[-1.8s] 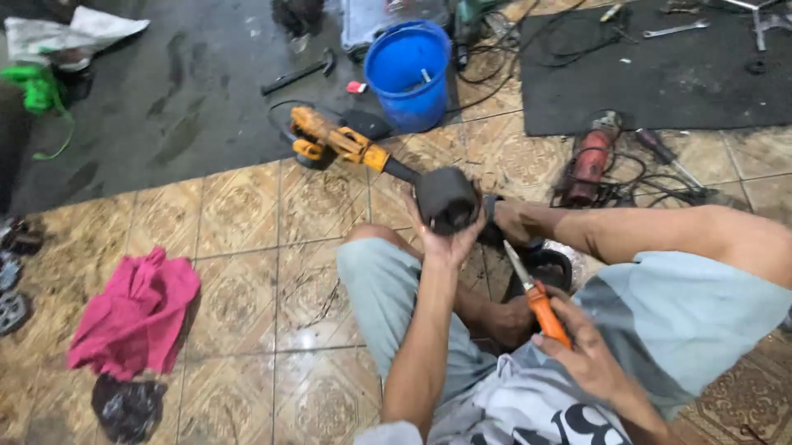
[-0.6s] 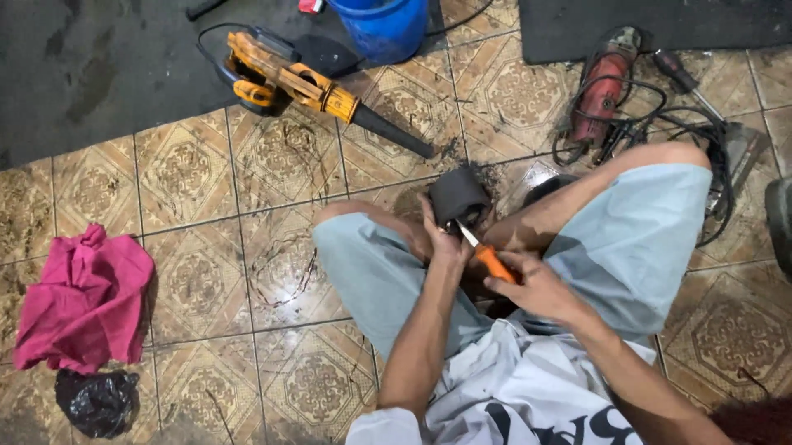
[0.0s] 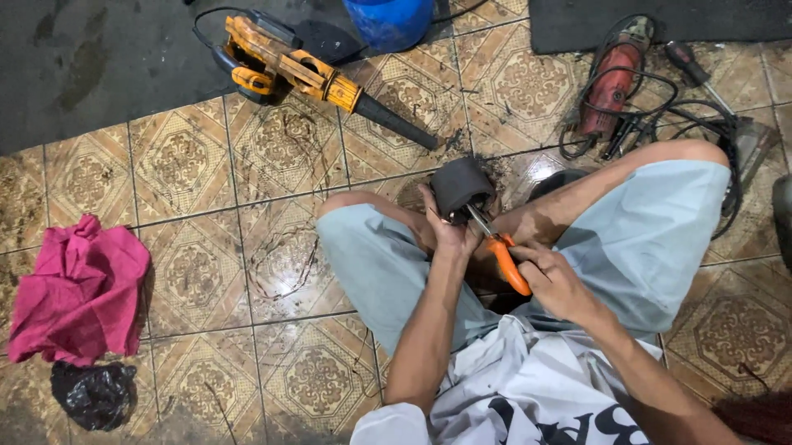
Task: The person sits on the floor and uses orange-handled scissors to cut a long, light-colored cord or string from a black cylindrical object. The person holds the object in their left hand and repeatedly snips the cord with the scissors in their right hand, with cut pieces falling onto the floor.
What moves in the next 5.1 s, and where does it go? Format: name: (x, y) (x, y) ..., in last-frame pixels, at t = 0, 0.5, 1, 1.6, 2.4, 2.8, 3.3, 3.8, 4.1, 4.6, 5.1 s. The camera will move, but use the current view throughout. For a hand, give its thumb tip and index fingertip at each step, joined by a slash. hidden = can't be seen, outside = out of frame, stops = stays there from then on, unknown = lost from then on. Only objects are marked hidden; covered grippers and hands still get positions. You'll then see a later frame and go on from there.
black cylindrical motor housing: (462, 188) (471, 192) (469, 192) (477, 193) (478, 198) (486, 196) (479, 197) (484, 195) (478, 195) (470, 194) (477, 196)
orange-handled scissors (long-nose pliers): (497, 247) (485, 243) (489, 241) (495, 233) (498, 236) (504, 234) (500, 232) (508, 231) (515, 244) (501, 227) (498, 235)
left hand: (421, 186)/(458, 172) (434, 187)/(465, 174) (434, 184)/(462, 171) (445, 186)/(474, 176) (446, 188)/(471, 182) (459, 182)/(488, 177) (445, 188)/(473, 178) (444, 184)/(478, 178) (439, 183)/(478, 178) (434, 186)/(462, 175) (445, 189)/(475, 181)
right hand: (517, 255)/(501, 271) (494, 241)/(488, 251) (480, 285)/(492, 247) (496, 260)/(514, 228) (491, 251)/(500, 247) (498, 251)/(506, 241) (494, 248)/(505, 255) (505, 249)/(522, 262) (516, 262)/(528, 277) (488, 253)/(508, 245) (487, 260)/(509, 264)

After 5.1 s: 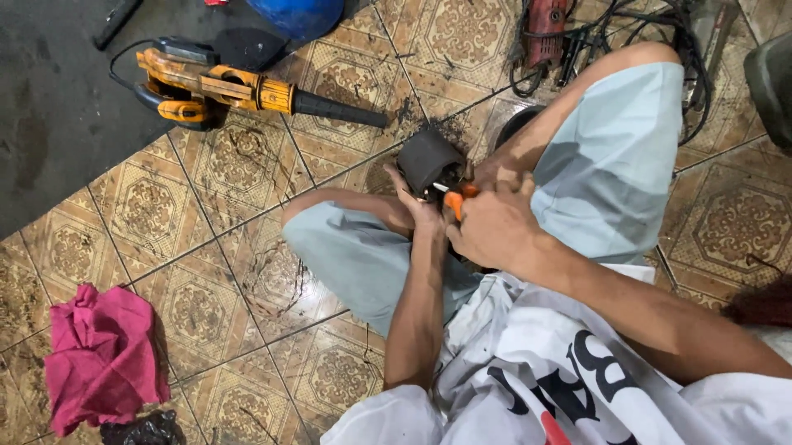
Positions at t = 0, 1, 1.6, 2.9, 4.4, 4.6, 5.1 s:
black cylindrical motor housing: (429, 162) (441, 168) (442, 166) (431, 168) (443, 174) (436, 169) (424, 156)
left hand: (394, 164)/(424, 147) (403, 163)/(432, 151) (408, 156)/(432, 147) (400, 166)/(418, 150) (408, 165)/(423, 158) (405, 165)/(428, 156) (388, 151)/(405, 141)
right hand: (451, 226)/(476, 223) (447, 239)/(472, 227) (450, 212)/(460, 225) (448, 230)/(460, 220) (446, 220)/(457, 222) (438, 197)/(446, 201) (454, 200)/(459, 199)

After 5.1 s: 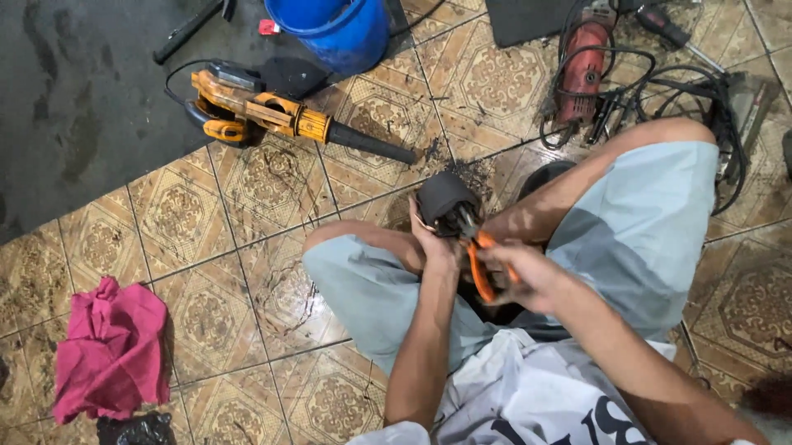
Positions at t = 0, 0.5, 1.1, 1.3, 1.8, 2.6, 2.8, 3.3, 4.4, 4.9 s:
black cylindrical motor housing: (448, 204) (462, 215) (451, 210) (460, 216) (464, 221) (476, 286) (473, 294) (488, 302) (469, 343) (474, 365)
orange-handled scissors (long-nose pliers): (479, 247) (486, 243) (463, 235) (475, 237) (466, 250) (571, 281) (546, 291) (538, 296) (554, 320) (558, 349)
left hand: (413, 196)/(430, 187) (427, 203)/(445, 195) (420, 205)/(439, 194) (428, 205)/(448, 196) (434, 209)/(449, 201) (493, 313)/(463, 264) (487, 325)/(458, 266) (502, 334)/(470, 278) (456, 342)/(471, 354) (465, 355)/(486, 357)
right hand: (473, 253)/(478, 250) (488, 272)/(501, 250) (472, 256)/(480, 254) (467, 254)/(480, 253) (465, 267)/(474, 258) (582, 309)/(578, 298) (556, 313)/(545, 305) (550, 319)/(548, 317) (568, 341)/(563, 334) (572, 368)/(580, 370)

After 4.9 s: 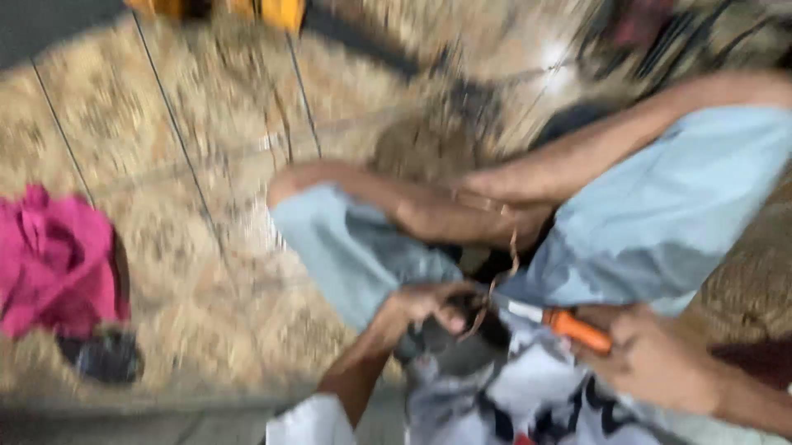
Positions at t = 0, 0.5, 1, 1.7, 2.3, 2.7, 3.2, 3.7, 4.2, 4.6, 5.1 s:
black cylindrical motor housing: (464, 331) hidden hidden (446, 361) (421, 361) (444, 373) (454, 351) (474, 315) (468, 284) (469, 288) (456, 290)
orange-handled scissors (long-nose pliers): (556, 321) (617, 283) (494, 276) (487, 275) (490, 269) (500, 283) (567, 304) (553, 281) (546, 235) (533, 248) (532, 244)
right hand: (567, 344)/(574, 345) (637, 316)/(613, 287) (495, 304)/(498, 283) (483, 284)/(505, 288) (485, 290)/(503, 290) (502, 296)/(513, 291) (581, 323)/(551, 290) (572, 299)/(539, 272) (559, 254)/(538, 229) (528, 278)/(522, 253) (537, 271)/(539, 247)

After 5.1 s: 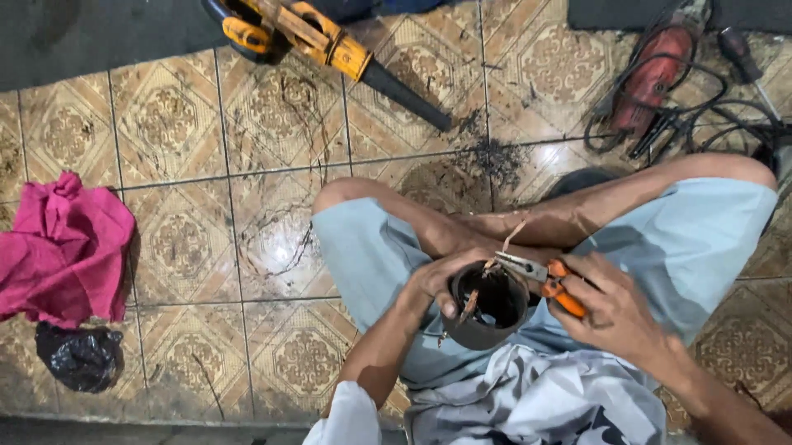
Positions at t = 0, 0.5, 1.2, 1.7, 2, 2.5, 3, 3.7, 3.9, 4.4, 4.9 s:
black cylindrical motor housing: (485, 305) (501, 297) (515, 304) (494, 335) (500, 307) (504, 215) (477, 228) (470, 238) (474, 241) (456, 234) (448, 222)
orange-handled scissors (long-nose pliers): (549, 278) (555, 297) (557, 295) (546, 340) (543, 304) (539, 212) (532, 227) (525, 249) (529, 249) (558, 244) (560, 245)
left hand: (450, 313)/(513, 280) (470, 323)/(527, 269) (508, 338)/(527, 285) (496, 377)/(507, 300) (499, 355)/(493, 261) (518, 236)/(494, 176) (493, 253)/(467, 189) (489, 271)/(451, 199) (491, 271)/(459, 202) (469, 267)/(462, 194) (475, 247)/(439, 184)
right hand: (553, 303)/(556, 281) (566, 317)/(579, 306) (561, 318)/(571, 324) (553, 359)/(537, 345) (552, 320)/(545, 325) (543, 227)/(534, 233) (549, 246)/(537, 218) (547, 260)/(530, 259) (540, 268)/(541, 283) (567, 269)/(556, 246) (565, 266)/(552, 248)

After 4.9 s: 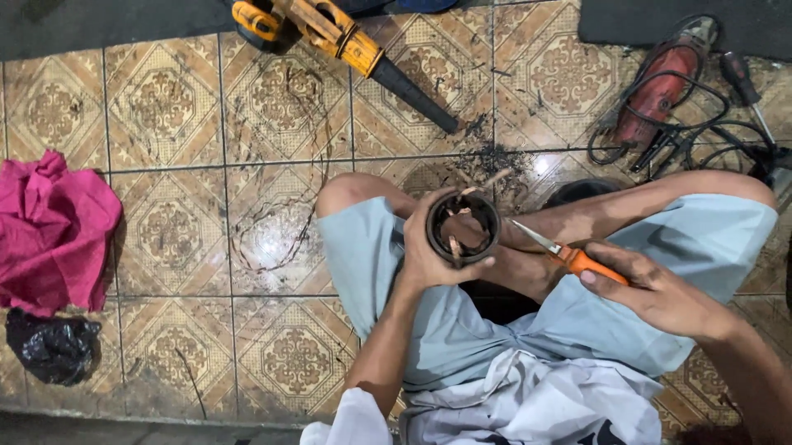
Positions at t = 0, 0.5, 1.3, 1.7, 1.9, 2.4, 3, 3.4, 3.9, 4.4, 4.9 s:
black cylindrical motor housing: (463, 227) (497, 241) (498, 244) (508, 249) (510, 247) (501, 236) (490, 263) (471, 266) (456, 207) (465, 167) (482, 141)
orange-handled scissors (long-nose pliers): (570, 257) (545, 249) (530, 284) (546, 281) (548, 279) (535, 274) (590, 261) (589, 236) (522, 176) (567, 149) (549, 174)
left hand: (489, 254)/(456, 189) (509, 265)/(479, 203) (509, 277)/(478, 225) (517, 283)/(509, 207) (521, 300)/(513, 209) (510, 259)/(490, 197) (472, 287)/(501, 223) (452, 270)/(497, 235) (407, 127)/(448, 156) (416, 191)/(435, 171) (422, 128)/(478, 114)
right hand: (576, 278)/(561, 259) (552, 280)/(551, 263) (555, 298)/(523, 293) (555, 295)/(549, 309) (556, 299)/(550, 311) (557, 282)/(523, 276) (605, 289)/(606, 285) (596, 262)/(577, 232) (504, 217)/(517, 194) (521, 180)/(537, 174) (514, 196)/(532, 188)

